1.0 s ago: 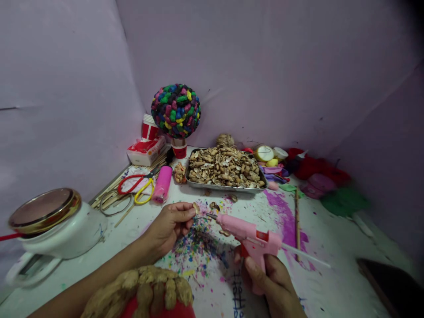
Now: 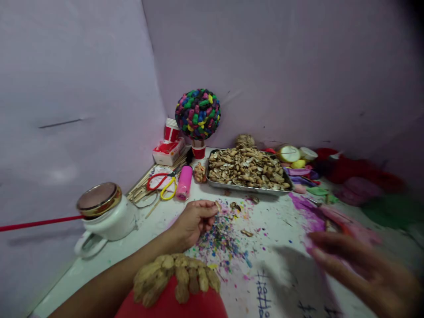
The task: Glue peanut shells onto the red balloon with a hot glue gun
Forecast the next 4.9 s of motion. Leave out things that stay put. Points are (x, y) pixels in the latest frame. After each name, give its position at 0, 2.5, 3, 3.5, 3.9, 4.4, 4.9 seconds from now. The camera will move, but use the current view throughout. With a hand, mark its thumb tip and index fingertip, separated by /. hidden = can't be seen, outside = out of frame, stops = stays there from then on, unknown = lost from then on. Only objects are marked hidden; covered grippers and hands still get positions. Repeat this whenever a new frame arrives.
red balloon with peanut shells: (174, 293) (228, 245) (234, 246) (237, 245) stops
peanut shell: (217, 207) (207, 232) (213, 221) (216, 223) stops
left hand: (220, 210)/(216, 210) (198, 241)/(205, 250) (207, 246)/(223, 240) (207, 237)/(230, 234) (212, 237)/(233, 242) (211, 241)/(231, 239) (215, 246)/(235, 240)

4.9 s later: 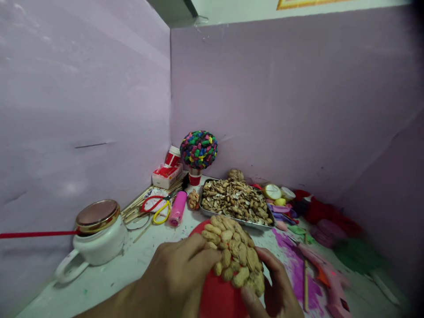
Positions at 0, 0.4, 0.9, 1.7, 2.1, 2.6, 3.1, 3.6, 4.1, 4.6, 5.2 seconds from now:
red balloon with peanut shells: (225, 271) (225, 271) (224, 272) (226, 270) (226, 270) (223, 271) (215, 276) (202, 285) (187, 290) (172, 294) (162, 317)
left hand: (207, 266)/(224, 263) (203, 256)/(216, 263) (200, 258)/(213, 267) (202, 256)/(220, 258) (206, 262)/(219, 269) (204, 262)/(221, 265) (190, 226)/(193, 223) (191, 214)/(187, 217) (198, 221)/(194, 221) (219, 258)/(212, 263) (223, 269)/(217, 273)
right hand: (246, 278)/(256, 253) (248, 277)/(256, 253) (247, 278)/(254, 254) (250, 271)/(256, 249) (247, 274)/(254, 251) (246, 280)/(252, 253) (256, 274)/(247, 247) (251, 284)/(232, 255) unknown

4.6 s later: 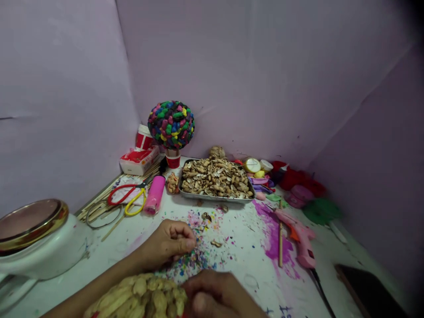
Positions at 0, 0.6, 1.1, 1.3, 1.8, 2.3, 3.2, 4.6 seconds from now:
red balloon with peanut shells: (138, 300) (133, 290) stops
peanut shell fragment: (216, 244) (214, 244) (213, 243) (212, 243) (207, 240) (192, 242) hidden hidden
left hand: (196, 243)/(190, 249) (199, 258)/(194, 259) (200, 262)/(195, 262) (200, 259)/(197, 259) (200, 251)/(197, 255) (200, 237)/(190, 254) (192, 223)/(185, 238) (193, 224)/(186, 238)
right hand: (188, 292)/(178, 294) (214, 244)/(212, 246) (218, 246)/(216, 249) (219, 245)/(215, 248) (213, 243)/(209, 247) (200, 246)/(195, 249) (257, 213)/(250, 206) (296, 236)/(304, 239)

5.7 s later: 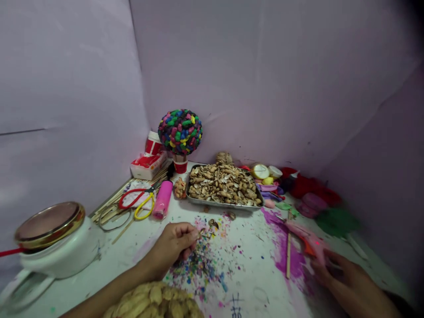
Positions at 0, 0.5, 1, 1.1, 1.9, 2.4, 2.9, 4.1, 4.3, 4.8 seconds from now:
pink hot glue gun: (313, 244) (313, 242) (301, 237) stops
left hand: (202, 230)/(197, 243) (201, 228)/(196, 242) (203, 228)/(196, 242) (202, 228)/(196, 242) (204, 229)/(204, 239) (203, 235)/(202, 242) (200, 231)/(201, 237) (198, 223)/(198, 232) stops
right hand: (315, 256)/(319, 254) (312, 244)/(309, 237) unknown

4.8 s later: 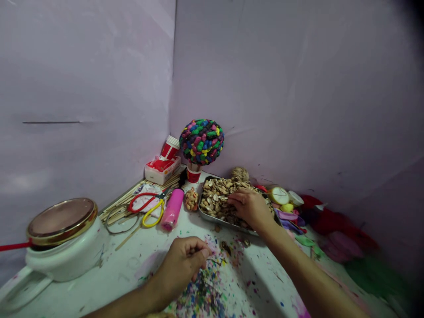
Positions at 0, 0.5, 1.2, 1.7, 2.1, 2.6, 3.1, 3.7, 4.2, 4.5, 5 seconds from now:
peanut shell: hidden (220, 249) (215, 258) (215, 256) (214, 256) (214, 257) (215, 258) (214, 264) (216, 275) (216, 275) (218, 285)
left hand: (212, 249)/(209, 260) (215, 251)/(216, 251) (216, 261)/(221, 254) (214, 252)/(214, 247) (215, 251)/(214, 247) (214, 248)/(212, 246) (216, 262)/(209, 269) (215, 279)/(208, 282) (218, 291)/(211, 294) (218, 289)/(211, 293) (219, 303)/(213, 304)
right hand: (227, 198)/(225, 193) (228, 248)/(224, 246) (213, 265)/(214, 254) (215, 263)/(213, 254) (219, 268)/(215, 259) (215, 267)/(215, 254) (214, 269)/(215, 258) (218, 268)/(217, 254) (218, 280)/(216, 267) (216, 273)/(215, 264) (222, 280)/(221, 280)

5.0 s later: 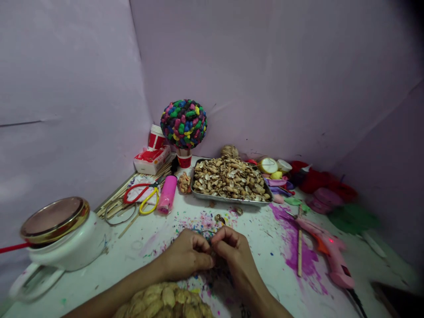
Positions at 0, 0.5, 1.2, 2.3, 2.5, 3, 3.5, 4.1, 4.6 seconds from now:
peanut shell: (211, 249) (206, 231) (207, 236) (206, 233) (207, 234) (204, 240) (208, 237) (209, 240) (209, 241)
left hand: (213, 262)/(208, 264) (210, 235)/(201, 244) (211, 245)/(207, 249) (207, 242)/(197, 243) (209, 242)/(200, 245) (207, 243)/(197, 247) (211, 243)/(205, 250) (207, 247)/(207, 252) (206, 248)/(205, 251)
right hand: (215, 244)/(214, 245) (212, 235)/(210, 229) (210, 243)/(209, 239) (211, 244)/(217, 240) (214, 241)/(216, 236) (229, 237)/(224, 231) (210, 232)/(211, 233) (210, 234)/(210, 237) (210, 233)/(205, 234)

